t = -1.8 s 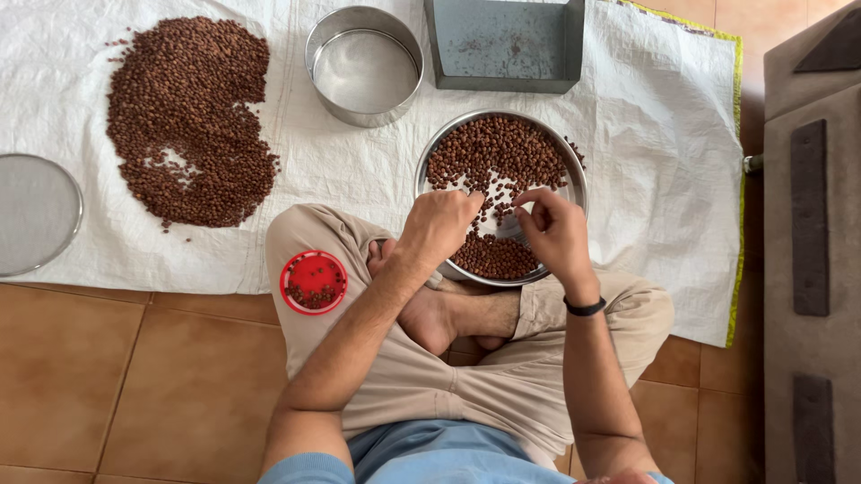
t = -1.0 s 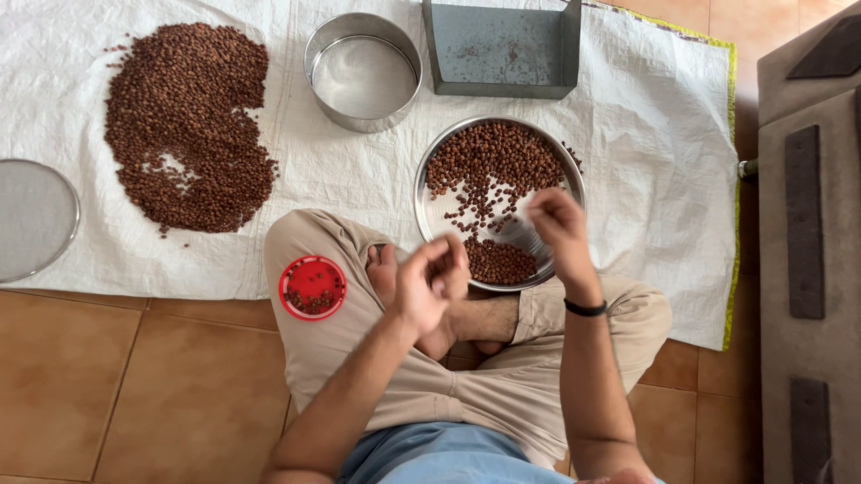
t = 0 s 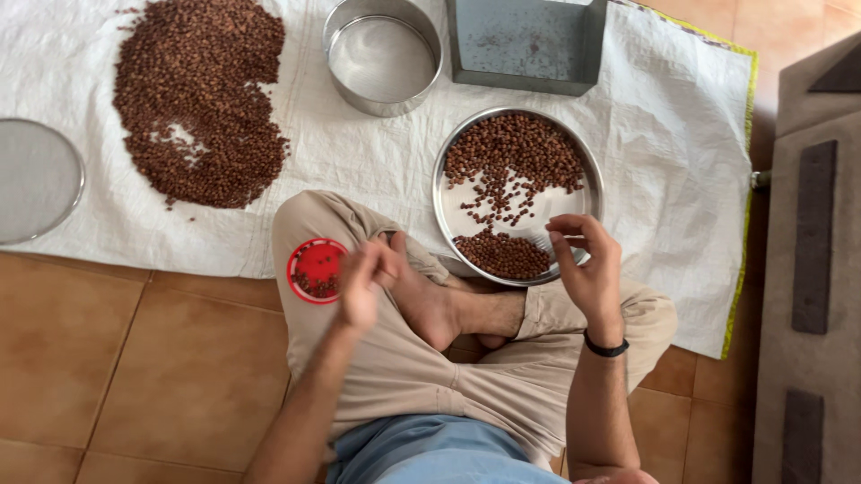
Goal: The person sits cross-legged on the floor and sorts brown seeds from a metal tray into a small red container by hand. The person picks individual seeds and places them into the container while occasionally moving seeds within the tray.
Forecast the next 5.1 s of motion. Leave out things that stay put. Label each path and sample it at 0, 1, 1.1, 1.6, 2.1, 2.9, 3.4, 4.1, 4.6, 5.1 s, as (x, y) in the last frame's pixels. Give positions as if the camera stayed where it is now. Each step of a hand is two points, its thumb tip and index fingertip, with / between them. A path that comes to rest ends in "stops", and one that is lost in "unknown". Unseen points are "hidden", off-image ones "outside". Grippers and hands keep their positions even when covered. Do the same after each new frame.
brown seeds: (503, 196) (502, 197) (502, 198) (500, 204) (501, 205) (490, 213) (487, 195) (501, 191) (503, 195) (509, 201)
left hand: (365, 248)/(386, 271) (275, 233)/(305, 232) (281, 231)/(307, 233) (396, 225)/(392, 218) (458, 212)/(463, 210) (419, 224)/(422, 218) (398, 238)/(400, 234) (406, 237)/(413, 231) (450, 223)/(454, 211) (472, 192)/(483, 189)
right hand: (555, 231)/(555, 221) (540, 227)/(544, 202) (540, 223)/(538, 199) (528, 229)/(521, 200) (523, 231)/(524, 190) (499, 219)/(502, 169) (477, 228)/(458, 181) (524, 242)/(492, 208) (534, 220)/(523, 190) (534, 218)/(522, 193)

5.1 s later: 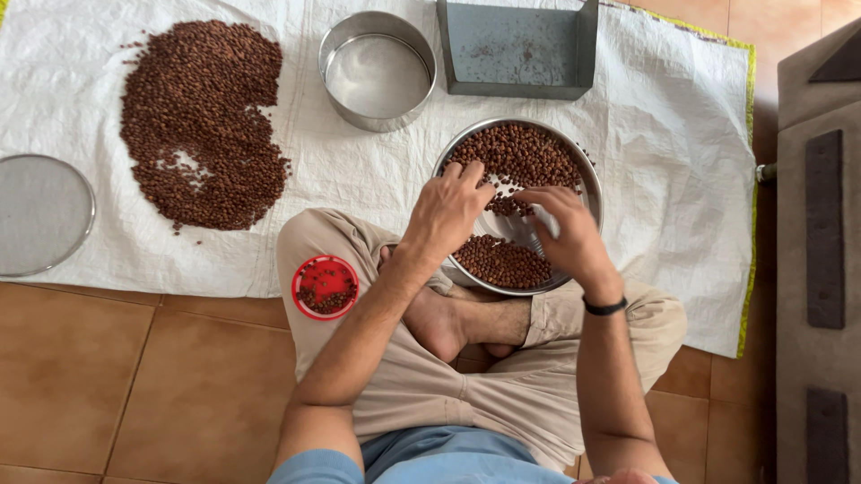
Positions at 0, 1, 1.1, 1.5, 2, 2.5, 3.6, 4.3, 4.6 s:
brown seeds: (504, 202) (499, 199) (501, 198) (512, 203) (510, 196) (516, 192) (523, 193) (511, 198) (515, 198)
left hand: (468, 195)/(479, 191) (454, 178)/(456, 192) (469, 177)/(471, 198) (498, 192)/(503, 191) (485, 206)/(495, 200) (501, 201)/(500, 196) (511, 212)/(509, 212) (461, 163)/(466, 182) (515, 173)/(513, 182)
right hand: (530, 217)/(515, 193) (523, 213)/(522, 201) (515, 212)/(514, 204) (530, 216)/(525, 202) (522, 215)/(522, 207) (520, 217)/(520, 208) (535, 217)/(533, 211) (531, 209)/(536, 206) (590, 199)/(584, 195)

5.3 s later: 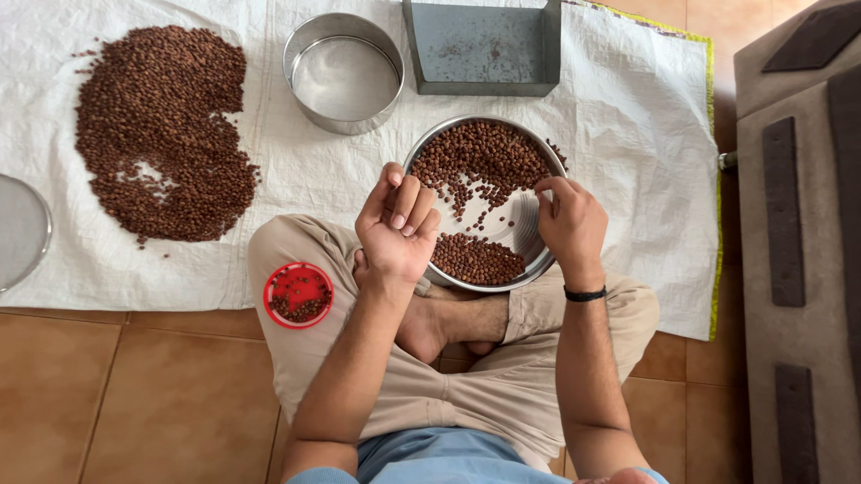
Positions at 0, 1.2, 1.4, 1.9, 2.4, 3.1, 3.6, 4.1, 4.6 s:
brown seeds: (482, 196) (479, 195) (479, 194) (513, 204) (512, 179) (523, 213) (491, 199) stops
left hand: (385, 176)/(392, 187) (427, 193)/(427, 188) (431, 195)/(431, 198) (492, 190)/(494, 200) (499, 193)/(500, 195) (525, 192)/(520, 194) (451, 196)/(462, 203) (451, 199)/(453, 197) (450, 203)/(456, 202)
right hand: (543, 195)/(540, 189) (574, 192)/(564, 191) (539, 180)/(532, 174) (562, 205)/(558, 196) (532, 209)/(526, 202) (535, 214)/(539, 213) (561, 194)/(552, 191) (580, 201)/(569, 186) (558, 197)/(554, 183)

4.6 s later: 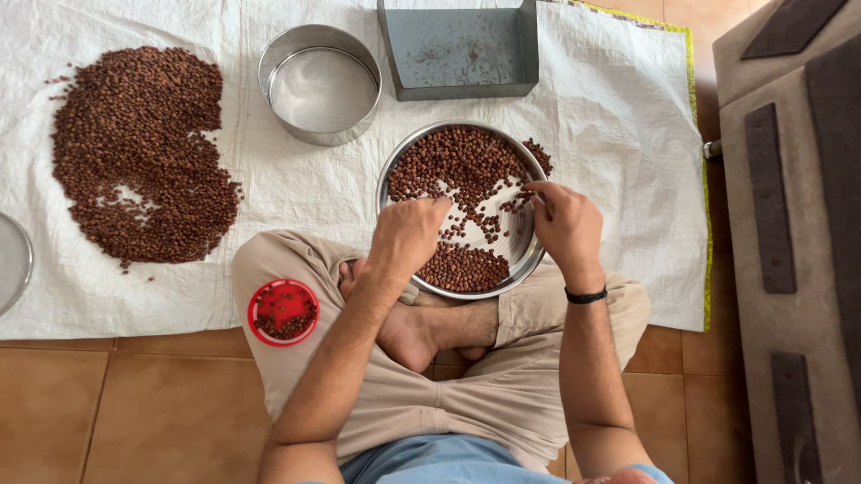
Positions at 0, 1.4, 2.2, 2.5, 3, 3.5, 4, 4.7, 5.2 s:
brown seeds: (471, 207) (471, 207) (476, 209) (486, 212) (464, 194) (452, 190) (451, 190) (479, 200) (475, 202)
left hand: (429, 210)/(436, 209) (433, 212)/(435, 212) (441, 216)/(443, 222) (463, 205)/(464, 215) (514, 193)/(513, 195) (505, 190)/(505, 193) (526, 197)/(526, 196) (416, 176)/(421, 189) (440, 191)/(443, 191)
right hand: (535, 199)/(530, 186) (527, 201)/(527, 197) (552, 181)/(552, 175) (561, 176)/(551, 178) (544, 190)/(545, 185) (539, 192)/(540, 190) (544, 197)/(546, 194) (523, 208)/(520, 202) (535, 184)/(532, 176)

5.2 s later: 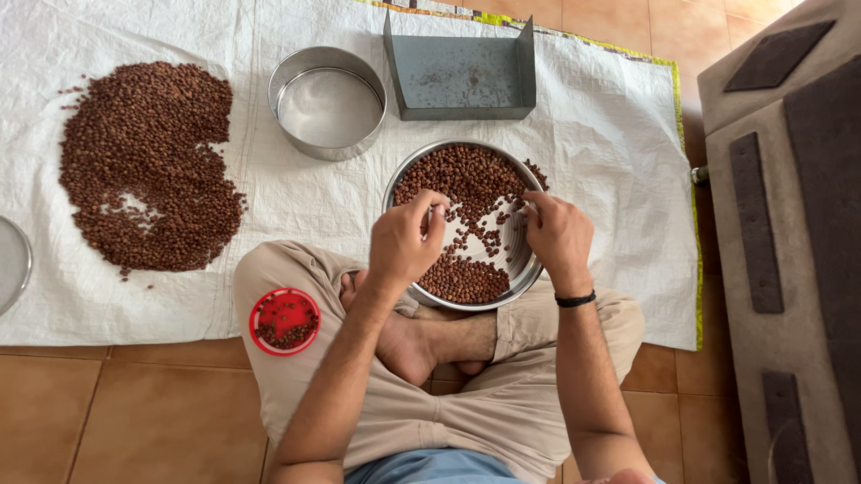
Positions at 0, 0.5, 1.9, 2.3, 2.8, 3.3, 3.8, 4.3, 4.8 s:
left hand: (440, 208)/(443, 208) (434, 217)/(433, 216) (454, 304)/(460, 344) (419, 286)/(428, 313) (394, 286)/(406, 313) (408, 292)/(416, 317) (416, 294)/(421, 318) (428, 302)/(462, 338) (411, 299)/(425, 337)
right hand: (530, 204)/(527, 197) (526, 204)/(522, 200) (472, 342)/(457, 328) (496, 227)/(496, 224) (504, 212)/(503, 207) (492, 213)/(482, 208) (489, 216)/(483, 214) (503, 272)/(495, 282) (498, 221)/(494, 216)

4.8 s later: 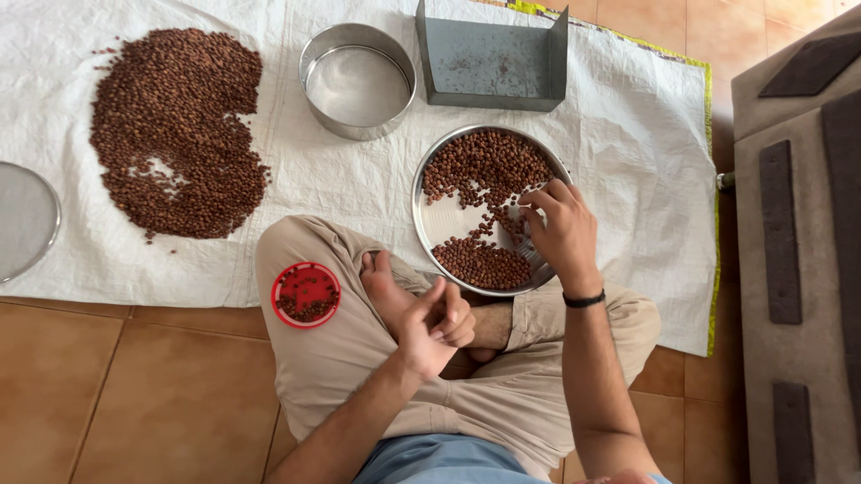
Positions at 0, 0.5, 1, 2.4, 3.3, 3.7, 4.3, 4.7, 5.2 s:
brown seeds: (496, 210) (508, 200) (508, 200) (519, 202) (547, 206) (543, 190) (545, 203) (520, 202) (512, 201)
left hand: (437, 279)/(448, 318) (458, 288)/(487, 334) (369, 229)/(392, 266) (465, 212)/(470, 210) (509, 220)/(518, 216) (516, 220)/(519, 221) (506, 220)/(513, 214) (479, 228)/(490, 225) (470, 229)/(490, 220)
right hand: (528, 208)/(524, 203) (523, 266)/(518, 264) (560, 282)/(564, 278) (577, 240)/(568, 217) (560, 234)/(552, 204) (579, 229)/(568, 212) (556, 246)/(543, 220) (542, 241)/(522, 215) (526, 241)/(509, 211)

